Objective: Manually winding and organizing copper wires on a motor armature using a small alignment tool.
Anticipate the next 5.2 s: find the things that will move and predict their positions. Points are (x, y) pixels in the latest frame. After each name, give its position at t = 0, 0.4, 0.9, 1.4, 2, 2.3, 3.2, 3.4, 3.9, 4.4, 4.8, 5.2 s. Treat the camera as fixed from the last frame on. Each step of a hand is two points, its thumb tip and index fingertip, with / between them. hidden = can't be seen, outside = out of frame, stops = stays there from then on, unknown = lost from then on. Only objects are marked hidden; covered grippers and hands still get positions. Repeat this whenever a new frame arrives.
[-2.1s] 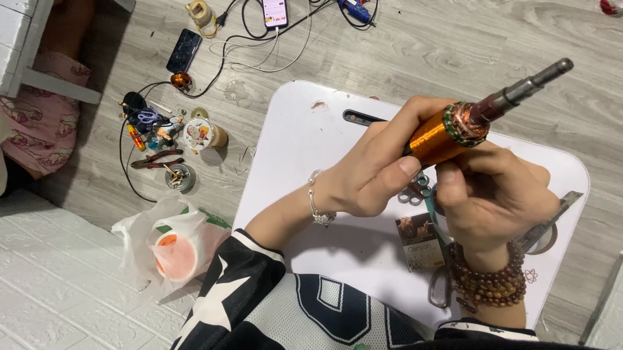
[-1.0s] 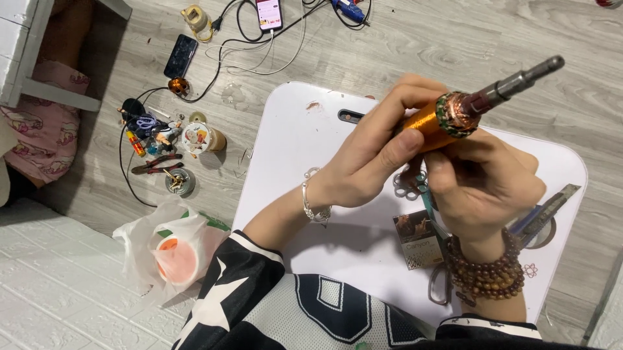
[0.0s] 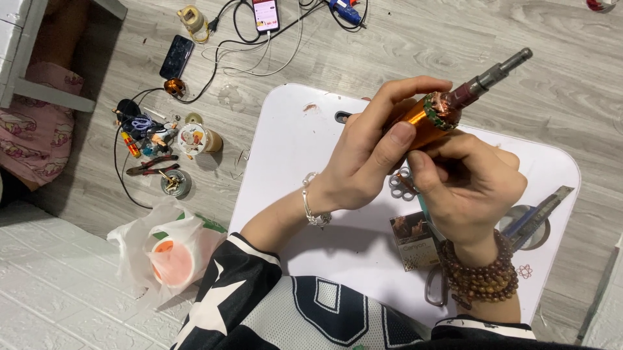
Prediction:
copper-wound motor armature: (436, 112) (433, 114) (453, 120) (470, 107) (462, 96) (452, 106) (449, 110) (451, 108) (448, 113) (447, 118) (445, 108) (450, 109)
left hand: (413, 127)/(440, 83) (388, 118)/(429, 81) (412, 131)/(439, 70) (425, 144)/(441, 84) (414, 140)/(438, 78) (408, 144)/(433, 86) (401, 139)/(433, 98) (403, 152)/(435, 92) (405, 149)/(433, 99) (406, 162)/(437, 108) (417, 150)/(441, 98) (422, 145)/(442, 90)
right hand: (414, 155)/(426, 161) (411, 149)/(441, 133) (424, 150)/(443, 108) (445, 140)/(457, 105) (446, 138)/(451, 132) (436, 147)/(446, 136) (434, 151)/(439, 144) (437, 150)/(446, 143) (435, 156)/(443, 143) (434, 158)/(442, 151) (436, 150)/(444, 142) (432, 154)/(446, 133)

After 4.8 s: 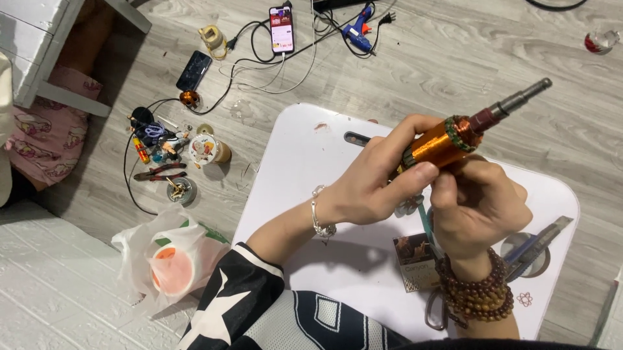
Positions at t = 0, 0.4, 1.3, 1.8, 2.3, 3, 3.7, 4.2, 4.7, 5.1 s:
left hand: (427, 172)/(450, 128) (432, 168)/(451, 122) (419, 174)/(447, 118) (421, 181)/(445, 120) (425, 178)/(442, 120) (428, 177)/(449, 129) (424, 145)/(452, 118) (423, 175)/(446, 124) (425, 165)/(455, 119) (421, 171)/(449, 124)
right hand: (443, 175)/(450, 168) (440, 178)/(453, 160) (436, 177)/(445, 178) (437, 177)/(445, 179) (435, 175)/(446, 179) (434, 178)/(449, 156) (436, 171)/(445, 171) (437, 173)/(447, 173) (440, 174)/(452, 162) (442, 177)/(457, 154)

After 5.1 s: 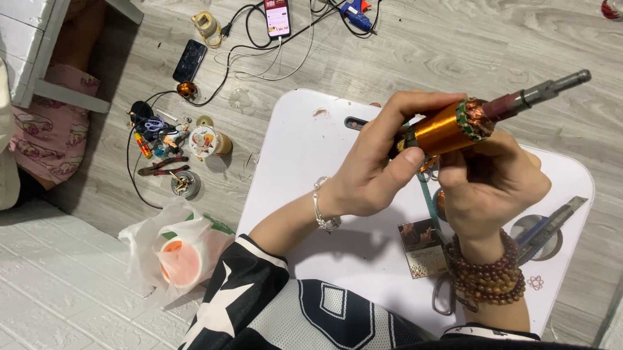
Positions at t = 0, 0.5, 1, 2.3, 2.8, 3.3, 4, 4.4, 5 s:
copper-wound motor armature: (464, 122) (461, 124) (453, 120) (445, 115) (452, 121) (457, 112) (448, 113) (451, 123) (449, 110)
left hand: (422, 153)/(452, 97) (416, 150)/(447, 98) (424, 160)/(443, 98) (407, 131)/(441, 95) (415, 158)/(442, 101) (423, 147)/(447, 93) (421, 153)/(442, 96) (435, 146)/(459, 95) (412, 157)/(443, 90)
right hand: (447, 157)/(464, 131) (439, 174)/(458, 134) (443, 158)/(449, 143) (429, 159)/(442, 158) (440, 160)/(450, 149) (442, 151)/(453, 153) (437, 155)/(448, 156) (439, 156)/(451, 129) (440, 153)/(451, 154)

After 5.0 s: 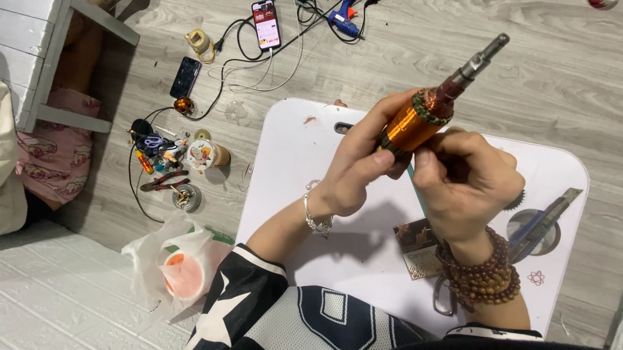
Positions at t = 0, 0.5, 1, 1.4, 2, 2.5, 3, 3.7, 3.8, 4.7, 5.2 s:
left hand: (390, 160)/(420, 93) (398, 158)/(418, 101) (394, 157)/(418, 101) (404, 166)/(420, 103) (400, 143)/(418, 106) (406, 125)/(429, 89) (395, 152)/(415, 90) (401, 158)/(416, 96) (397, 159)/(416, 98) (406, 166)/(418, 101) (402, 145)/(427, 89)
right hand: (423, 154)/(433, 155) (419, 160)/(428, 159) (421, 161)/(430, 158) (415, 161)/(426, 162) (419, 159)/(427, 158) (420, 148)/(429, 151) (418, 151)/(430, 154) (420, 154)/(431, 151) (420, 155)/(430, 150) (421, 153)/(431, 135) (422, 155)/(428, 141)

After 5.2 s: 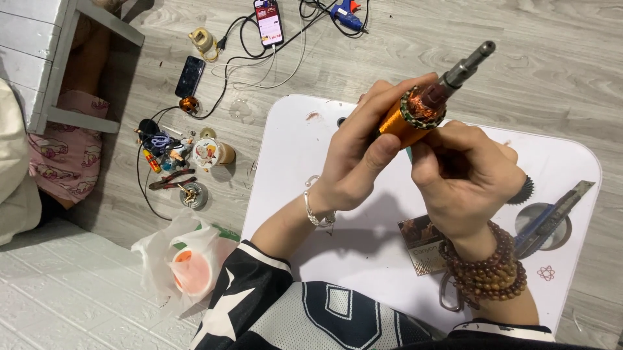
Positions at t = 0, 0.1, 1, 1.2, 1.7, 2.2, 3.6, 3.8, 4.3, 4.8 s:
copper-wound motor armature: (418, 111) (418, 107) (417, 107) (423, 113) (447, 130) (452, 149) (448, 121) (450, 123) (440, 129) (417, 144)
left hand: (399, 139)/(425, 81) (389, 129)/(420, 78) (417, 151)/(418, 72) (417, 155)/(403, 88) (431, 158)/(433, 101) (420, 160)/(441, 123) (414, 145)/(412, 135) (416, 152)/(414, 139) (376, 122)/(392, 107) (397, 147)/(405, 132)
right hand: (422, 149)/(428, 135) (422, 147)/(427, 137) (414, 144)/(423, 119) (425, 150)/(433, 117) (416, 159)/(445, 100) (423, 173)/(433, 111) (470, 137)/(447, 100) (470, 141)/(444, 107) (431, 147)/(428, 104) (404, 158)/(408, 120)

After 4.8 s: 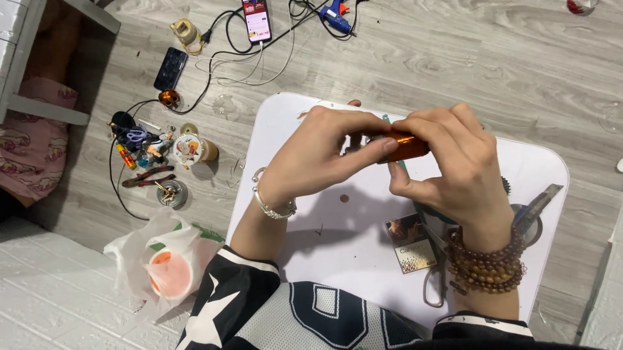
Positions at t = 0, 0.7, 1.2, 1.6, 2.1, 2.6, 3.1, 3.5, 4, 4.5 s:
copper-wound motor armature: (407, 146) (425, 104) (421, 100) (410, 102) (411, 110) (408, 114) stops
left hand: (389, 148)/(397, 134) (406, 133)/(418, 67) (413, 135)/(398, 52) (395, 130)/(410, 51) (390, 146)/(412, 63) (392, 149)/(415, 70) (394, 169)/(423, 78) (396, 155)/(419, 79) (403, 164)/(425, 80) (404, 148)/(421, 85)
right hand: (392, 160)/(398, 123) (467, 126)/(506, 71) (415, 142)/(431, 117) (423, 136)/(435, 137) (420, 141)/(432, 139) (421, 144)/(433, 143) (418, 152)/(429, 146) (417, 152)/(430, 147) (410, 155)/(427, 150) (409, 153)/(427, 150)

